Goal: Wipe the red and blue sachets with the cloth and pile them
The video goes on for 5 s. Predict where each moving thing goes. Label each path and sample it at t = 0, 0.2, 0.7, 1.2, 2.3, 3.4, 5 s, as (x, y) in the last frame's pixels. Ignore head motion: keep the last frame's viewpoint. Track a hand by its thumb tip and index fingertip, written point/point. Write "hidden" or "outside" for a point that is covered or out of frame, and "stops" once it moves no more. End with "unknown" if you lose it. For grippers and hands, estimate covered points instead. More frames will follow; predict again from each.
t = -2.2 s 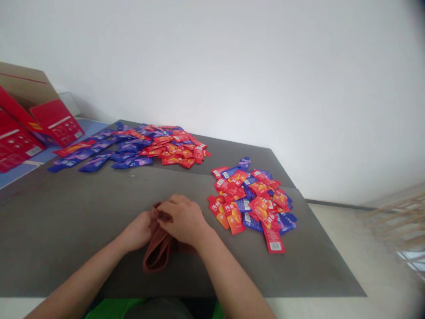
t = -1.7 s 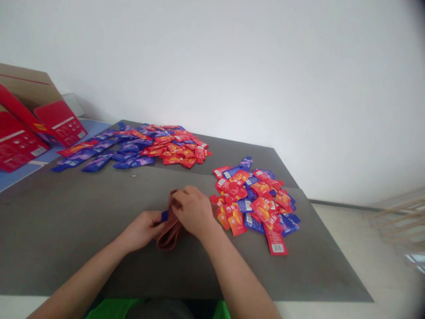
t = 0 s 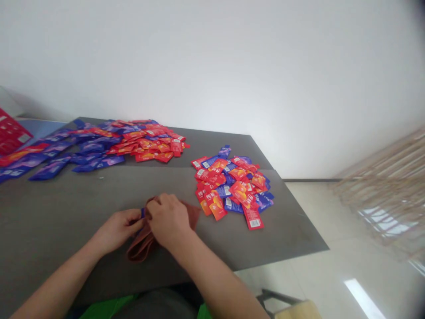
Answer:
brown cloth: (151, 236) (168, 223) (153, 234) (160, 229) (189, 215) (149, 236) hidden
blue sachet: (144, 213) (156, 212) (151, 215) (156, 214) (173, 210) (208, 190) (208, 190)
left hand: (149, 221)/(142, 230) (150, 220)/(138, 232) (149, 222)/(143, 231) (150, 220)/(142, 231) (150, 219)/(145, 228) (141, 229)/(143, 233) (105, 153)/(95, 148)
right hand: (154, 210)/(155, 210) (173, 202)/(172, 203) (157, 211)/(157, 212) (169, 202)/(168, 202) (194, 193)/(192, 193) (156, 215)/(153, 213) unknown

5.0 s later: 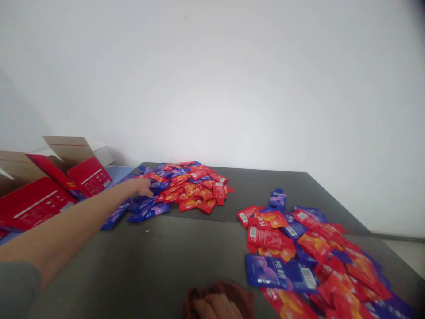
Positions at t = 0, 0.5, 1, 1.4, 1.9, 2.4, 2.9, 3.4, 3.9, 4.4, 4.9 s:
blue sachet: hidden hidden hidden (138, 303) outside outside outside outside outside outside outside
left hand: (157, 195)/(151, 191) (140, 196)/(138, 194) unknown

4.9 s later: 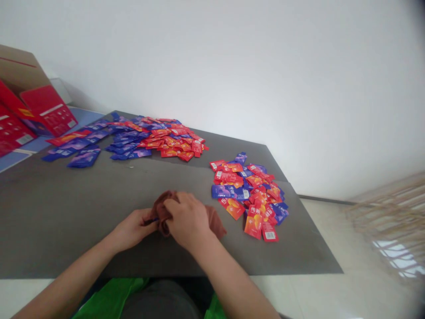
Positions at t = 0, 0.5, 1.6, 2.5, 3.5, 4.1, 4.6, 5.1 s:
brown cloth: (183, 214) (196, 207) (190, 215) (204, 212) (202, 215) (202, 217) (202, 218) (198, 246)
blue sachet: (153, 220) (171, 219) (162, 219) (179, 207) (177, 209) (177, 213) (178, 223) (182, 201)
left hand: (165, 224)/(162, 230) (164, 223)/(157, 231) (164, 223)/(158, 230) (166, 220)/(158, 229) (174, 211)/(167, 215) (176, 217)/(167, 222) (181, 221)/(168, 228) (182, 217)/(173, 227)
right hand: (174, 211)/(174, 207) (187, 205)/(187, 200) (180, 210)/(180, 205) (197, 198)/(197, 193) (194, 202)/(196, 196) (195, 201)/(197, 195) (199, 203)/(200, 198) (184, 232)/(182, 226)

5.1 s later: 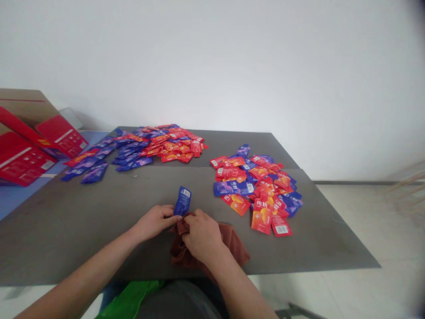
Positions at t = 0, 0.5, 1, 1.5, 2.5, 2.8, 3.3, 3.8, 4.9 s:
brown cloth: (203, 245) (155, 271) hidden hidden (138, 273) (149, 273) (194, 241) (199, 236) (196, 225)
blue sachet: (183, 202) (177, 207) (182, 207) (181, 220) (168, 222) (171, 223) (171, 226) (173, 227) (175, 224)
left hand: (183, 218)/(177, 229) (172, 219)/(160, 227) (171, 222)/(165, 227) (159, 228)/(158, 234) (156, 220)/(154, 233) (160, 223)/(157, 235) (164, 227)/(160, 239) (166, 228)/(162, 239) (167, 228)/(164, 238)
right hand: (187, 232)/(186, 226) (151, 253)/(152, 242) unknown

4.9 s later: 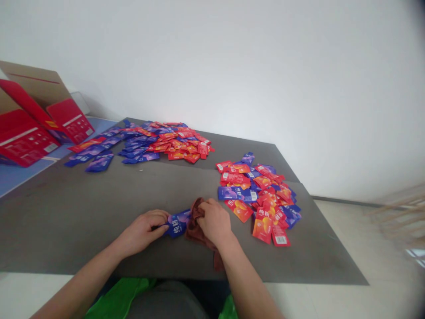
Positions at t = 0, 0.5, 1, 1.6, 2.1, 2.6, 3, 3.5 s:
brown cloth: (199, 227) (202, 214) (209, 217) (211, 221) (205, 222) (204, 222) (202, 233) (218, 249)
right hand: (202, 216)/(202, 214) (201, 215)/(199, 213) (207, 214)/(205, 214) (210, 216)/(208, 215) (202, 217)/(200, 217) (200, 219)/(199, 218) (181, 227)/(181, 227) (213, 244)/(207, 237)

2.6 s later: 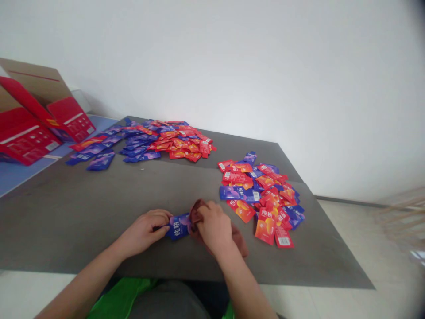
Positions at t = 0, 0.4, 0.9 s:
brown cloth: (205, 222) (203, 233) (218, 249)
right hand: (201, 219)/(199, 218) (181, 227)/(181, 227) (214, 244)/(208, 237)

